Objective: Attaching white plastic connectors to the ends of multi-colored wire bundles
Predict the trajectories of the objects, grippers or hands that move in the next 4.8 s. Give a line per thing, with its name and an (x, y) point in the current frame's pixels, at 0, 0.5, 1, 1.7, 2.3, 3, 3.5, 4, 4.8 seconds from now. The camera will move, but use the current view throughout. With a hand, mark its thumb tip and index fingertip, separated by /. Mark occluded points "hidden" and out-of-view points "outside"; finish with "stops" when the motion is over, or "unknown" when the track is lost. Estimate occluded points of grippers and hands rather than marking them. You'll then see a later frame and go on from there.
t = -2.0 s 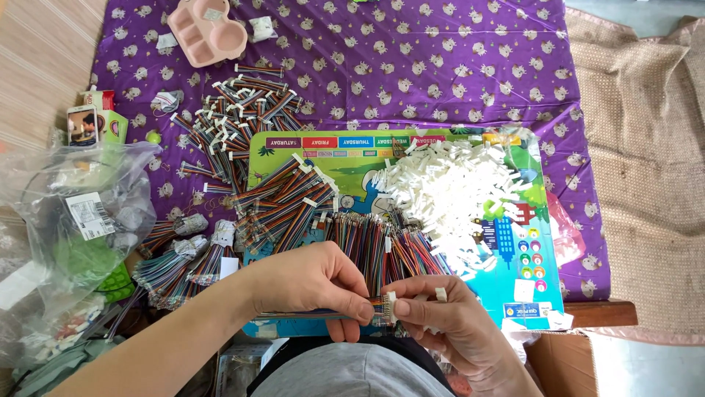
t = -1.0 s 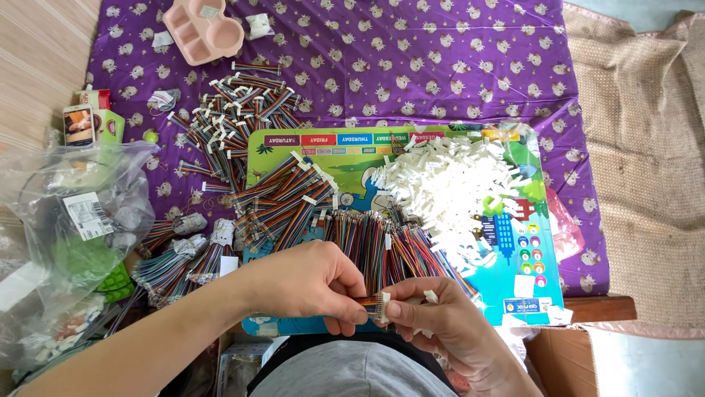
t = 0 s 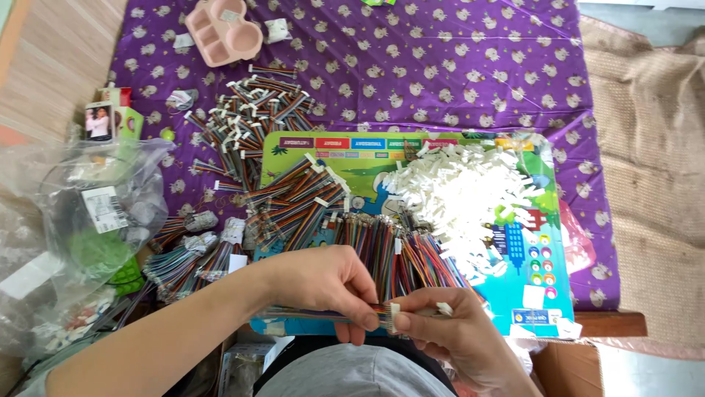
multi-colored wire bundle: (324, 315) (326, 321) (317, 325) (320, 311) (326, 278) (290, 218) hidden hidden hidden
white plastic connector: (394, 316) (398, 313) (390, 305) (384, 305) (399, 293) (340, 198) hidden hidden hidden
multi-colored wire bundle: hidden (464, 281) (464, 281) (464, 281) (464, 281) (463, 281) (457, 282) (458, 297) (398, 264)
handful of white plastic connectors: (443, 312) (441, 313) (430, 318) (426, 313) (434, 314) hidden hidden (482, 336) (445, 327)
left hand: (377, 327)/(369, 334) (385, 329)/(373, 334) (380, 319)/(368, 333) (373, 309)/(356, 327) (381, 304)/(373, 297) (331, 208)/(327, 209) (378, 253)/(379, 243) (436, 295)/(452, 305) (410, 290)/(430, 294)
right hand: (392, 320)/(391, 310) (396, 314)/(391, 312) (390, 306)/(387, 299) (381, 307)/(376, 301) (399, 294)/(396, 292) (479, 279)/(477, 283) (470, 306)/(475, 309) (448, 310)/(449, 315) (416, 312)/(398, 289)

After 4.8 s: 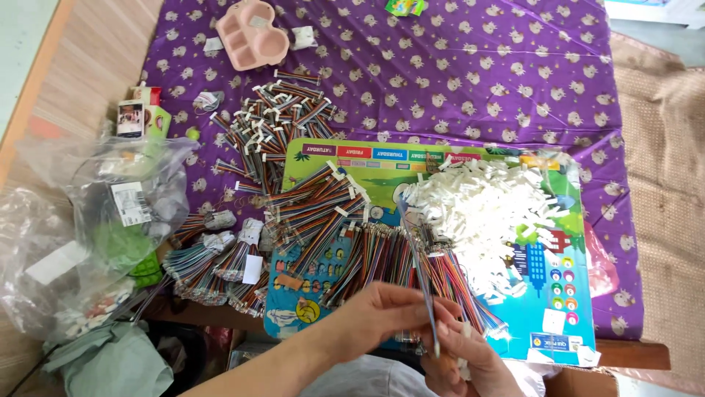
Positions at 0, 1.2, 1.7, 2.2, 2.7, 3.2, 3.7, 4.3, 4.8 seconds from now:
multi-colored wire bundle: (422, 281) (404, 275) (403, 328) (396, 330) (392, 330) (382, 331) (373, 337) (368, 337) (359, 341)
handful of white plastic connectors: (464, 347) (446, 343) (482, 296) (476, 316) (464, 320) (453, 317) (442, 321) (452, 326) (445, 333)
left hand: (433, 309)/(452, 314) (411, 254)/(420, 261) (446, 300)/(425, 322) (434, 309)/(438, 315) (426, 302)/(426, 320) (423, 321)/(414, 336) (419, 327)/(418, 342) (412, 324)/(414, 337) (408, 338)/(410, 350)
right hand: (435, 330)/(417, 304) (402, 332)/(399, 356) (432, 274)/(422, 285) (441, 280)/(415, 286) (437, 278)/(409, 281) (437, 291)/(425, 280) (430, 296)/(412, 279) (420, 313)/(414, 307) (415, 323)/(404, 311)

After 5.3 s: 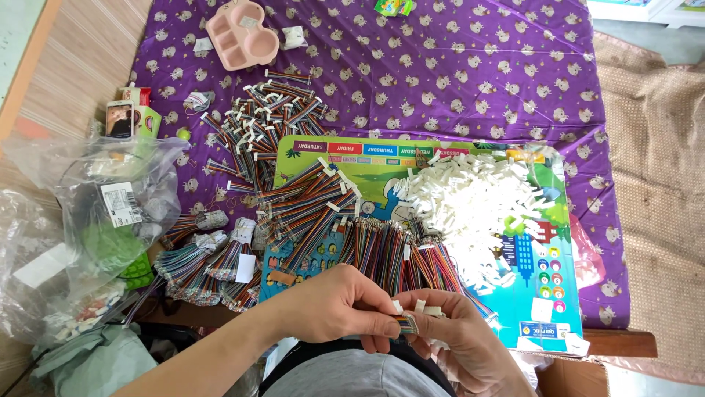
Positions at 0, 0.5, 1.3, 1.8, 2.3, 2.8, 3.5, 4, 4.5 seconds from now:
multi-colored wire bundle: (344, 329) (332, 326) (327, 323) (329, 322) (328, 329) (324, 329) (322, 331) (319, 321) (327, 306)
white plastic connector: (399, 308) (404, 315) (403, 318) (402, 319) (400, 326) (397, 321) (391, 319) (384, 312) (389, 304)
handful of white plastic connectors: (434, 323) (442, 329) (439, 333) (441, 334) (439, 338) (434, 325) (427, 326) (417, 318) (421, 306)
left hand: (399, 331)/(397, 342) (389, 330)/(379, 339) (383, 328)/(373, 339) (386, 325)/(376, 338) (386, 336)/(371, 346) (384, 336)/(369, 341) (384, 332)/(369, 346) (371, 316)/(355, 337) (382, 304)/(358, 321)
right hand: (402, 315)/(395, 306) (409, 316)/(398, 303) (408, 319)/(401, 306) (407, 320)/(397, 309) (407, 325)/(394, 315) (396, 323)/(393, 318) (390, 323)/(389, 322) (382, 316)/(382, 313) (387, 303)/(385, 299)

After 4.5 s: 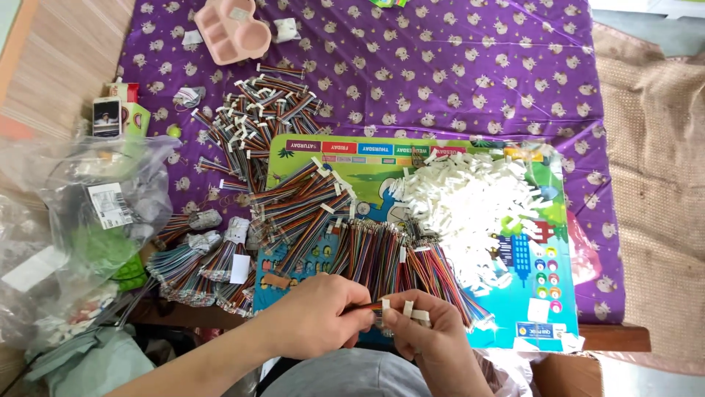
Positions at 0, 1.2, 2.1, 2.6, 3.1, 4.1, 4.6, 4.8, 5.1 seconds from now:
multi-colored wire bundle: (469, 299) (464, 299) (432, 271) (414, 277) (418, 327) (417, 328) (409, 329) (405, 333) (399, 334)
handful of white plastic connectors: (418, 315) hidden hidden hidden (477, 323) (470, 306) (464, 302) stops
left hand: (378, 317)/(354, 335) (402, 283)/(406, 273) (436, 296)/(446, 292) (412, 223)/(423, 223) (450, 304)/(445, 315) (447, 301)/(451, 302) (443, 302)/(443, 308) stops
right hand: (383, 313)/(381, 307) (465, 323)/(471, 317) (430, 305)/(434, 328) (418, 330)/(416, 349) (457, 274)/(435, 280) (452, 270)/(442, 299) (437, 268)/(419, 277) (436, 269)/(416, 280) (438, 272)/(425, 285)

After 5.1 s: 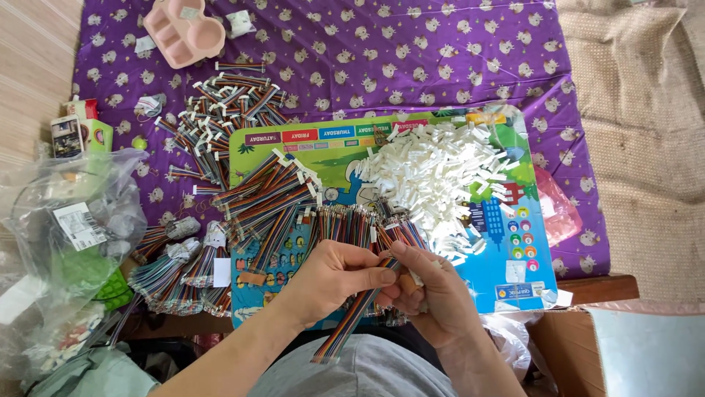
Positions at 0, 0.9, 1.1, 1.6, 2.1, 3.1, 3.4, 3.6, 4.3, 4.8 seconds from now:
multi-colored wire bundle: (355, 310) (333, 308) (337, 314) (322, 306) (314, 303) (313, 314) (318, 316) (318, 315) (326, 319) (322, 325)
white plastic connector: hidden hidden hidden (385, 278) (382, 283) (382, 297) (382, 305) (384, 302) (395, 310) (390, 324)
handful of white plastic connectors: (423, 273) (413, 288) (408, 296) (407, 301) (413, 308) (415, 321) (412, 325) (413, 325) (436, 334) (435, 341)
left hand: (394, 275)/(400, 281) (374, 292)/(379, 306) (379, 296)/(385, 310) (373, 294)/(378, 305) (367, 294)/(364, 310) (362, 310)/(362, 321) (366, 315)/(368, 325) (369, 315)/(370, 325) (380, 326)/(371, 338) (376, 333)/(369, 345)
right hand: (397, 245)/(387, 260) (385, 272)/(373, 248) (384, 270)/(381, 267) (382, 276)/(367, 260) (383, 283)/(378, 279) (383, 286)/(371, 288) (382, 295)/(382, 308) (385, 291)/(369, 297) (398, 312)/(389, 305) (394, 327)/(385, 315)

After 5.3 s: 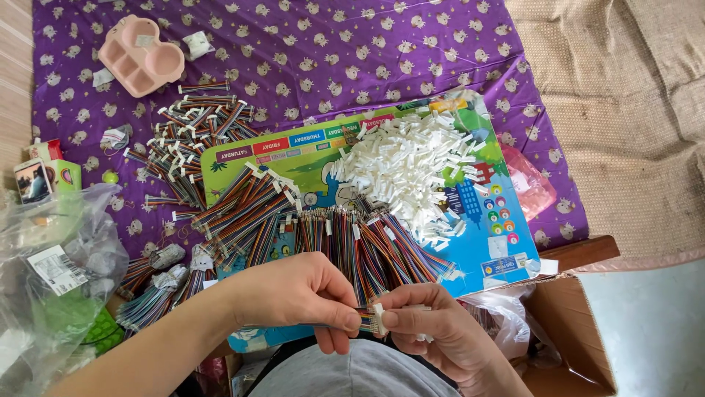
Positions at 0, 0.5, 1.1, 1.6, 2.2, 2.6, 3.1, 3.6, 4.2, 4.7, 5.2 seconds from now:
multi-colored wire bundle: (306, 324) (303, 330) (306, 327) (303, 331) (304, 327) (305, 332) (303, 328) (300, 325) (246, 221) hidden hidden
white plastic connector: (379, 319) (377, 324) (379, 324) (378, 321) (377, 314) (375, 305) (369, 316) (367, 312) (286, 201) hidden hidden
multi-colored wire bundle: hidden hidden (423, 252) (423, 252) (423, 252) (423, 252) (423, 252) (423, 252) (423, 252) (418, 255) (375, 244)
handful of white plastic connectors: (422, 325) (416, 321) (420, 325) (417, 313) (417, 311) (418, 307) (408, 315) (406, 315) hidden hidden (424, 336)
left hand: (360, 325)/(355, 339) (357, 332)/(348, 347) (363, 332)/(354, 346) (361, 331)/(352, 343) (362, 322)/(352, 336) (363, 319)/(351, 332) (360, 326)/(342, 339) (349, 320)/(327, 337) (281, 211)/(281, 224) (365, 261)/(351, 279) (387, 281)/(379, 287)
right hand: (384, 320)/(375, 313) (382, 325)/(374, 318) (383, 326)/(375, 324) (381, 323)/(378, 316) (379, 314)/(377, 314) (377, 306)/(377, 302) (366, 318)/(370, 319) (366, 315)/(365, 312) (434, 259)/(430, 278) (438, 276)/(441, 284) (395, 296)/(399, 314)

